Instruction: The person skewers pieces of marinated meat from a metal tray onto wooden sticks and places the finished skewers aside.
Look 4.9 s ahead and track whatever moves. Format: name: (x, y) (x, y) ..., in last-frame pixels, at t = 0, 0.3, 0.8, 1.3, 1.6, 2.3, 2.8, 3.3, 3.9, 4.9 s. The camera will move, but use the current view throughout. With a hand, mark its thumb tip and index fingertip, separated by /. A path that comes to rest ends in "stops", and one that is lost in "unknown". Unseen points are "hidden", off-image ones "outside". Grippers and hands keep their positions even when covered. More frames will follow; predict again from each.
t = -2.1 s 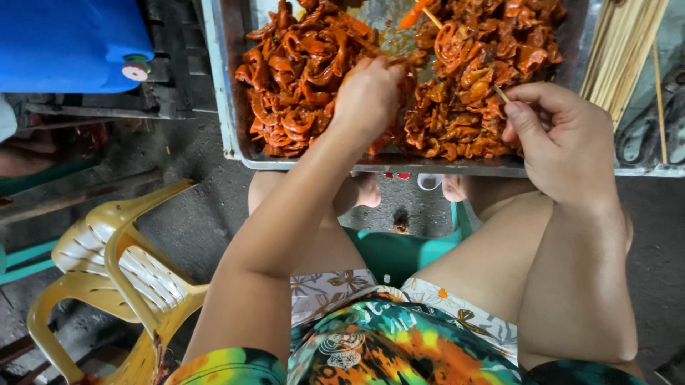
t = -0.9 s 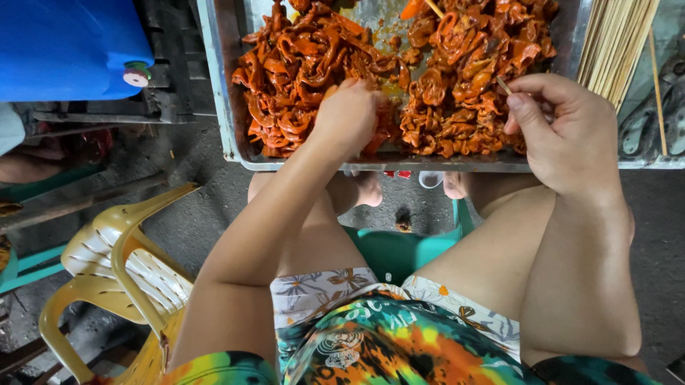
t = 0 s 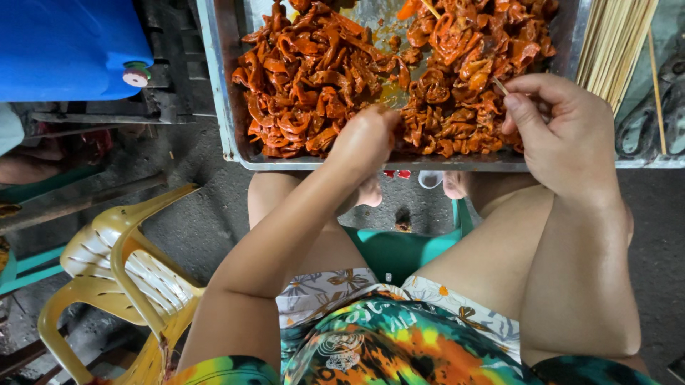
wooden skewer loaded with meat: (458, 41) (460, 44) (459, 42) (470, 42) (471, 39) (433, 95) (432, 85) (428, 83) (423, 81) (422, 78)
marinated meat piece: hidden hidden hidden (456, 109) (431, 96) (361, 51) (378, 46) (369, 43) (383, 50) (380, 48)
left hand: (386, 136)/(395, 119) (374, 101)/(374, 94) (398, 104)/(397, 88) (453, 138)/(469, 118) (439, 107)/(439, 89) (350, 56)/(348, 37) (374, 52)/(379, 38) (343, 48)/(347, 40) (369, 57)/(376, 37) (355, 40)/(354, 25)
right hand: (511, 96)/(506, 91) (513, 101)/(507, 97) (513, 97)/(507, 94) (520, 98)/(513, 94) (524, 99)/(519, 94) (495, 130)/(488, 122) (487, 125)/(481, 115) (483, 124)/(477, 115) stops

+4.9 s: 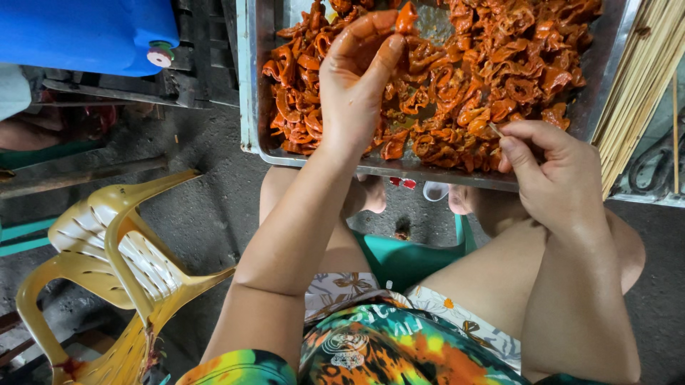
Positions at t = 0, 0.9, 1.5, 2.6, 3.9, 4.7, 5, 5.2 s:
wooden skewer loaded with meat: (454, 88) (453, 92) (449, 91) (449, 83) outside outside stops
left hand: (394, 43)/(394, 27) (390, 68)/(404, 35) (400, 73)/(426, 26) (445, 77)/(442, 33) outside (410, 98)/(413, 83) (424, 104)/(423, 86) (433, 80)/(433, 68)
right hand: (504, 140)/(501, 130) (504, 140)/(500, 127) (494, 138)/(491, 128) (492, 136)/(487, 129) outside (661, 78)/(671, 69) (669, 67)/(676, 57) (667, 61)/(676, 53)

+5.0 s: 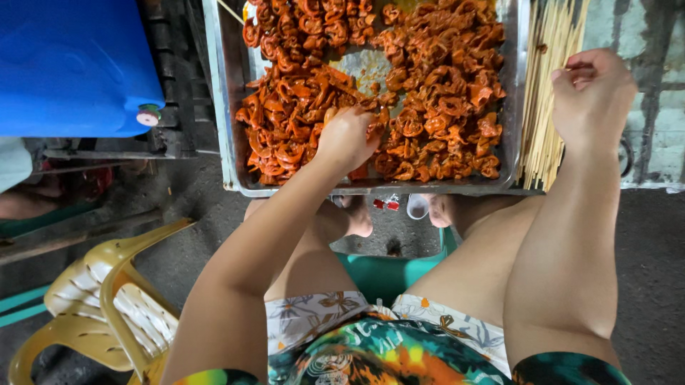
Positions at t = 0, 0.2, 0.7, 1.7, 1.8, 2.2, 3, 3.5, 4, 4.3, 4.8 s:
wooden skewer: hidden hidden hidden (411, 102) (413, 98) (413, 96) (399, 106) (399, 108) (399, 108) (395, 112) (389, 125)
left hand: (376, 136)/(373, 122) (377, 115)/(377, 106) (350, 124)/(356, 118) (341, 126)/(345, 121) (328, 122)/(336, 114) (338, 124)/(344, 116) (341, 82)/(347, 71) (332, 97)/(327, 76) (328, 137)/(340, 132) (334, 105)/(346, 97) (336, 102)/(344, 95)
right hand: (564, 79)/(566, 71) (559, 75)/(562, 68) (557, 68)/(564, 61) (448, 134)/(443, 118) (448, 133)/(444, 116) (451, 133)/(445, 117) (442, 141)/(429, 120) (436, 140)/(425, 121) (439, 142)/(427, 123) (437, 145)/(425, 124) (433, 153)/(419, 134)

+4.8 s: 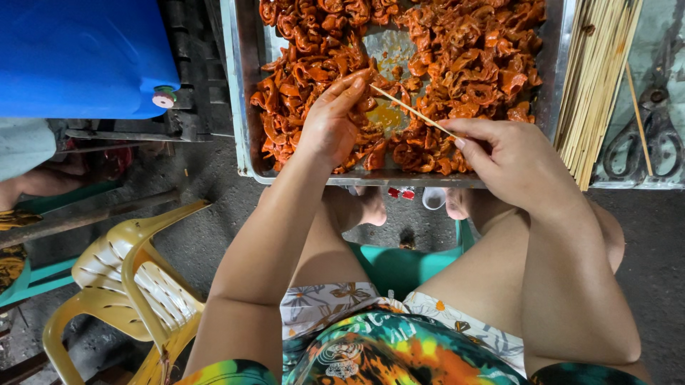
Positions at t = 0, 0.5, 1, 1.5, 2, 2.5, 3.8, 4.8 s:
wooden skewer: (414, 111) (418, 109) (420, 104) (438, 92) (459, 74) (467, 87) (435, 114) (430, 117)
small marinated meat piece: (364, 81) (370, 80) (373, 74) (412, 75) (428, 59) (437, 71) (409, 102) (402, 106)
marinated meat piece: hidden hidden hidden hidden (389, 126) (396, 101) (375, 97) (375, 91)
left hand: (356, 83)/(365, 75) (365, 79)/(373, 73) (371, 78)/(377, 73) (404, 126)/(399, 103) (398, 135)/(398, 122) (389, 98)/(392, 86) (363, 98)/(364, 90) (360, 88)/(358, 82)
right hand: (462, 143)/(447, 122) (462, 141)/(449, 117) (465, 138)/(452, 114) (481, 131)/(469, 106) (500, 119)/(493, 95) (509, 129)/(500, 106) (487, 149)/(473, 127) (478, 152)/(464, 129)

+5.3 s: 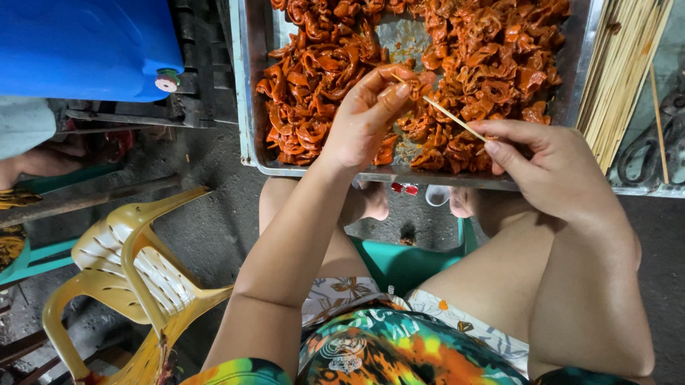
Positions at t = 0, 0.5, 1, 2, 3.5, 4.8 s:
wooden skewer: (441, 109) (473, 83) (472, 91) (456, 107) (441, 105) (451, 88)
small marinated meat piece: (420, 98) (450, 73) (448, 79) (433, 98) (420, 94) hidden
marinated meat piece: (410, 86) (444, 61) (442, 67) (425, 84) (413, 83) hidden
marinated meat piece: hidden hidden (400, 108) (391, 98) (392, 77) (398, 65)
left hand: (399, 86)/(407, 72) (416, 135)/(416, 117) (395, 120)/(403, 92) (377, 96)/(372, 88) (381, 81)/(383, 69) (394, 76)/(391, 58)
right hand: (490, 147)/(477, 125) (519, 131)/(509, 106) (516, 136)/(505, 109) (506, 149)/(493, 125) (491, 146)/(479, 122) (493, 139)/(485, 114)

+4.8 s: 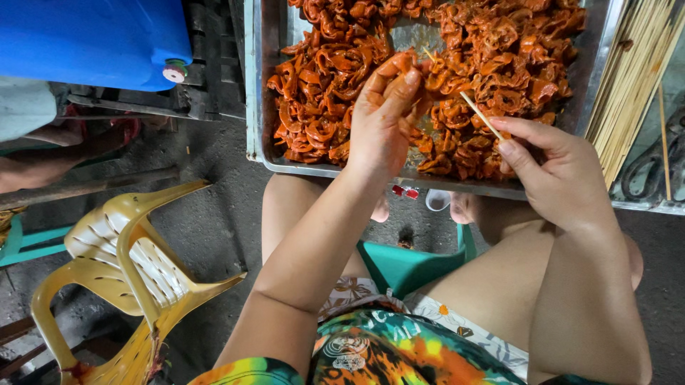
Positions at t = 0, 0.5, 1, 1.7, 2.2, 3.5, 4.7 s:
wooden skewer: (463, 95) (458, 101) (452, 106) (443, 85) (407, 70) (435, 77) (425, 94)
marinated meat piece: (412, 68) (426, 76) (431, 89) hidden hidden hidden hidden
marinated meat strip: hidden hidden hidden hidden hidden (374, 74) (371, 54)
left hand: (408, 79)/(406, 62) (401, 65)/(407, 51) (400, 92)/(428, 57) (449, 98)/(445, 64) (429, 91)/(441, 74) (358, 92)/(376, 57) (365, 56)/(367, 39)
right hand: (501, 147)/(495, 123) (501, 150)/(490, 127) (499, 150)/(489, 127) (473, 132)/(475, 132) (457, 128)/(454, 130) (487, 131)/(485, 125) (480, 137)/(479, 125)

